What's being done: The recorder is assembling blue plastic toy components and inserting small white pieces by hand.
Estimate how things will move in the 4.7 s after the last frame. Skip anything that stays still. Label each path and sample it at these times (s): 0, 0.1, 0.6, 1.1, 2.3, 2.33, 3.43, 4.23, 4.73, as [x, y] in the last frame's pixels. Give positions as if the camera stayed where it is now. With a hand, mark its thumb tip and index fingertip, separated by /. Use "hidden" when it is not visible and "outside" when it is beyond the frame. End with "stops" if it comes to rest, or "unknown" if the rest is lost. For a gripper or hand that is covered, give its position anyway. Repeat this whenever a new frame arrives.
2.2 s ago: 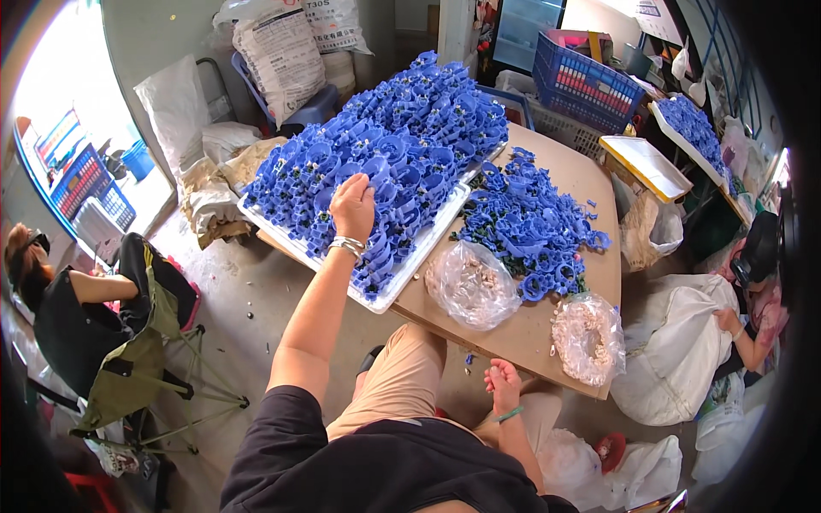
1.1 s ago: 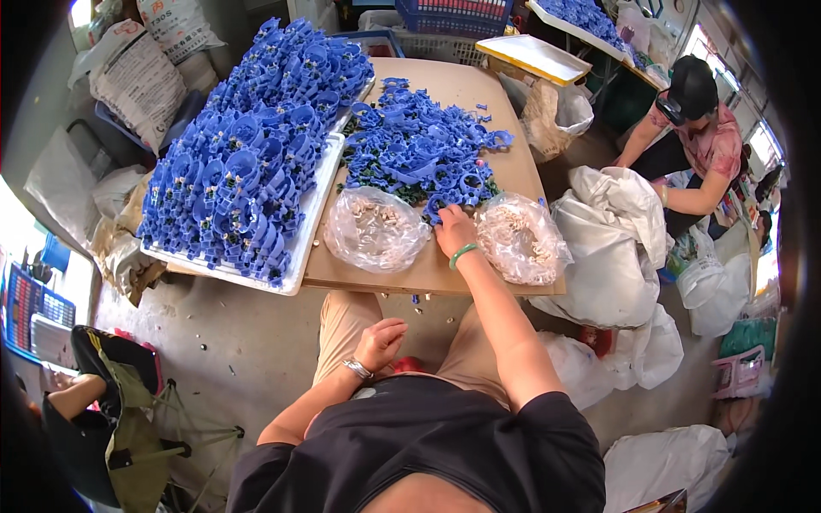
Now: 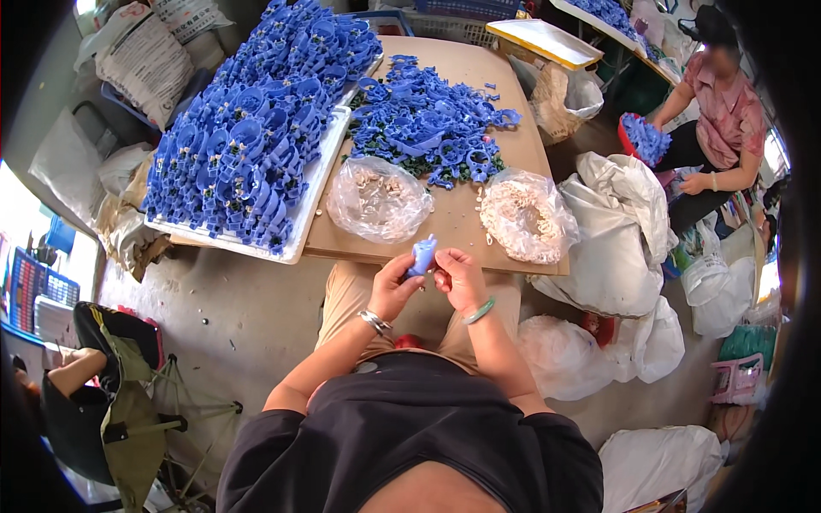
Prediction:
blue plastic ring-shaped toy shell: [422, 256] [414, 270] [395, 277] [391, 269] [395, 267] [395, 267] [398, 273] [387, 266] [393, 269]
left hand: [419, 281]/[417, 256] [404, 278]/[412, 268] [376, 275]/[395, 271] [372, 268]/[397, 263] [381, 275]/[397, 263] [381, 276]/[398, 263] [382, 277]/[399, 266] [369, 269]/[392, 261] [376, 272]/[399, 263]
right hand: [443, 252]/[440, 257] [443, 245]/[437, 248] [455, 186]/[452, 172] [462, 184]/[461, 179] [398, 284]/[398, 278] [398, 284]/[398, 279] [394, 210]/[389, 204] [408, 182]/[402, 171] [430, 228]/[430, 227]

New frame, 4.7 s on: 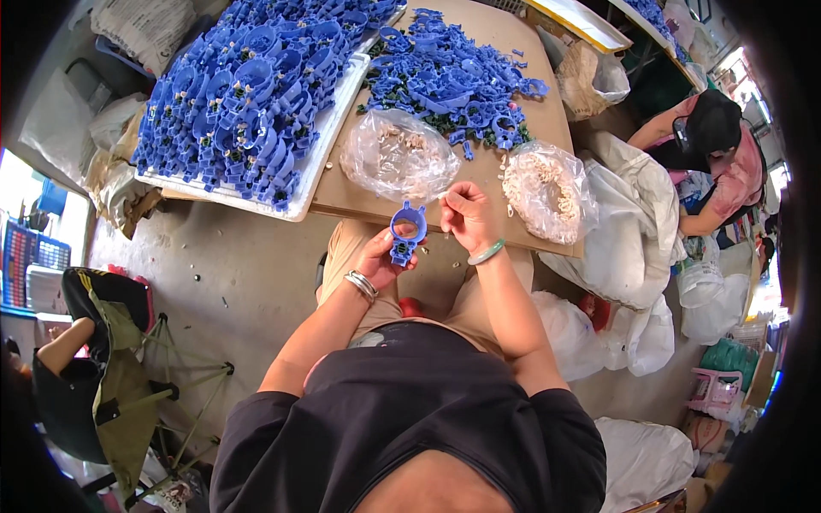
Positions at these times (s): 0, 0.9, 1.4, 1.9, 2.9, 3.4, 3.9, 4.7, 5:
left hand: [389, 236]/[413, 226] [391, 239]/[409, 226] [393, 240]/[411, 225] [392, 245]/[409, 225] [396, 252]/[411, 228] [402, 248]/[416, 228] [394, 246]/[412, 227] stops
right hand: [452, 193]/[452, 192] [409, 248]/[407, 246] [410, 249]/[411, 243] [409, 248]/[414, 247] [411, 250]/[416, 252] [415, 248]/[421, 248] [542, 184]/[540, 178] [552, 186]/[553, 189] [521, 198]/[521, 193]

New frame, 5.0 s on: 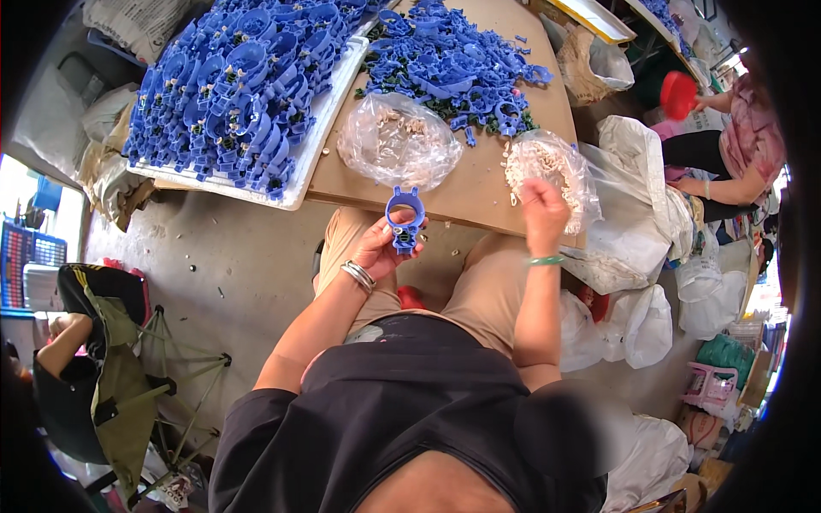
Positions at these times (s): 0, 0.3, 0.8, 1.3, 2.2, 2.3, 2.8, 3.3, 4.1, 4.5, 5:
blue plastic ring-shaped toy shell: [405, 218] [407, 218] [409, 220] [407, 220] [410, 222] [411, 223] [414, 227] [414, 232] [436, 226] [434, 236] [430, 245]
left hand: [389, 230]/[412, 212] [390, 231]/[409, 211] [396, 235]/[412, 214] [395, 234]/[411, 212] [400, 239]/[412, 213] [400, 240]/[412, 213] [402, 246]/[415, 219] [391, 228]/[417, 224] [422, 247]/[427, 230] [416, 240]/[422, 231] [412, 243]/[424, 247]
right hand: [525, 187]/[525, 182] [435, 230]/[429, 225] [417, 237]/[418, 228] [426, 235]/[423, 229] [428, 236]/[430, 234] [426, 237]/[429, 234] [424, 237]/[423, 235] [444, 216]/[442, 202] [452, 219]/[446, 219] [459, 214]/[455, 223] [446, 214]/[444, 225]

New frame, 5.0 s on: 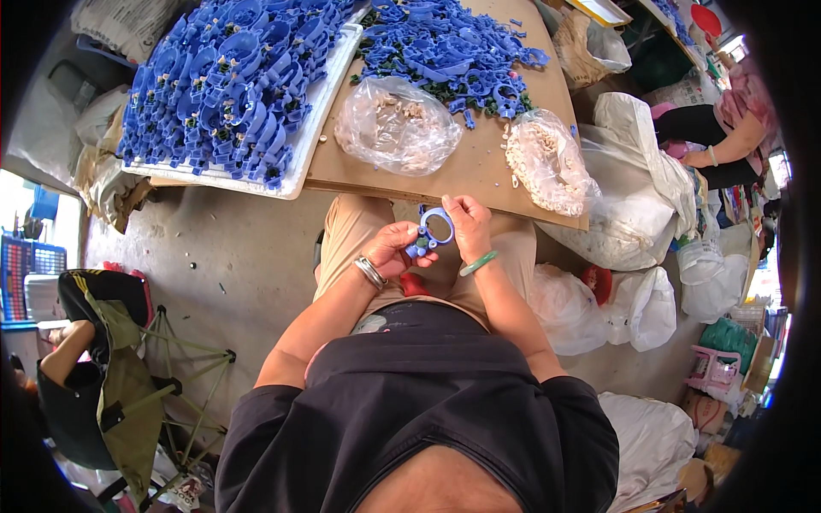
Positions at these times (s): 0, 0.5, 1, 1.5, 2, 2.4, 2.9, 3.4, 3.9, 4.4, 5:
blue plastic ring-shaped toy shell: [432, 231] [427, 220] [421, 214] [422, 211] [423, 215] [425, 216] [425, 217] [426, 215] [428, 217] [418, 213] [415, 215]
left hand: [414, 229]/[426, 233] [410, 224]/[416, 226] [405, 220]/[414, 221] [407, 218]/[415, 216] [407, 219]/[414, 220] [412, 221]/[417, 221] [414, 223]/[418, 222] [415, 224]/[418, 221] [416, 227]/[419, 224] [406, 221]/[411, 222] [396, 216]/[404, 218]
right hand: [446, 199]/[445, 210] [467, 177]/[468, 176] [473, 126]/[475, 121] [448, 205]/[439, 203] [429, 225]/[432, 222] [432, 227]/[434, 226] [428, 231]/[427, 218] [431, 234]/[433, 222] [430, 233]/[435, 227] [420, 227]/[427, 206] [462, 119]/[454, 109]

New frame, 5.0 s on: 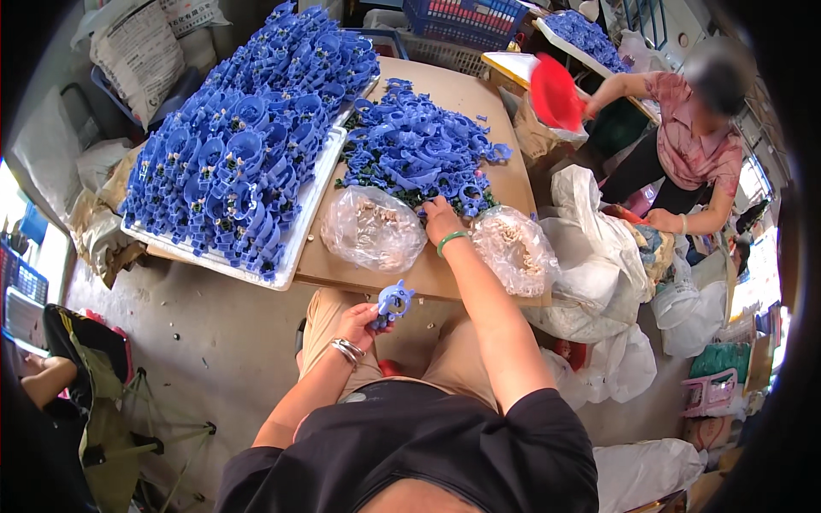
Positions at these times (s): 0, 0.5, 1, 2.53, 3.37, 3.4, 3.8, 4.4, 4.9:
small blue plastic piece: hidden [449, 206] [438, 281] [402, 315] [405, 310] [405, 310] hidden hidden hidden
right hand: [433, 217]/[426, 208] [442, 207]/[449, 202] [434, 285]/[433, 275] [413, 318]/[409, 312] [411, 318]/[408, 311] [410, 318]/[408, 311] [403, 317]/[409, 300] [401, 316]/[421, 277] [397, 314]/[426, 272]

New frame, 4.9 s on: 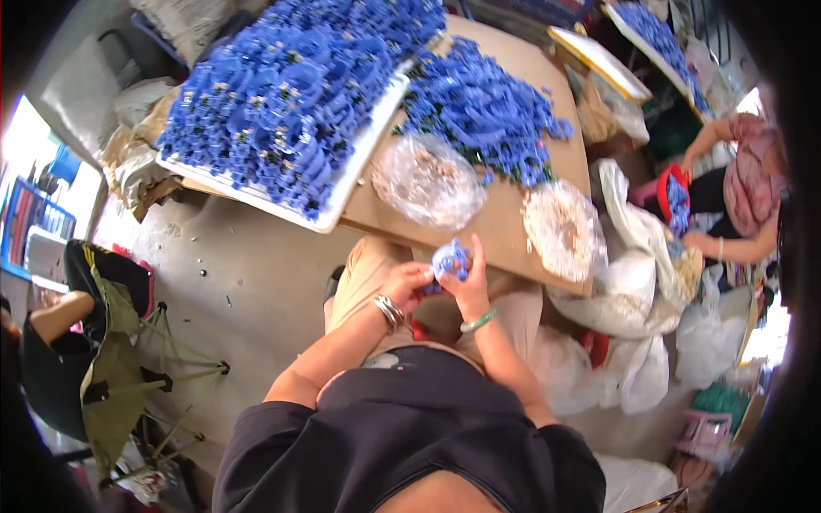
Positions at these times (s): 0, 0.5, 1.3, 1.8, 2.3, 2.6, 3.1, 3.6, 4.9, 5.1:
blue plastic ring-shaped toy shell: [448, 263] [427, 223] hidden hidden hidden hidden hidden hidden hidden hidden
blue plastic ring-shaped toy shell: hidden hidden hidden hidden hidden [516, 133] [521, 207] [425, 272] [424, 307] [426, 308]
left hand: [428, 273]/[434, 270] [409, 237]/[419, 234] [282, 48]/[275, 45] [356, 118]/[357, 95] [423, 305]/[427, 301] [415, 283]/[424, 279] [423, 284]/[431, 283] [406, 259]/[429, 257] [426, 296]/[437, 293] [429, 293]/[439, 295]
right hand: [440, 278]/[474, 238] [493, 252]/[501, 234] [489, 261]/[494, 249] [482, 257]/[486, 244] [489, 151]/[496, 136] [523, 134]/[519, 134] [546, 228]/[538, 221] [435, 307]/[432, 296] [440, 305]/[442, 292] [442, 306]/[444, 296]

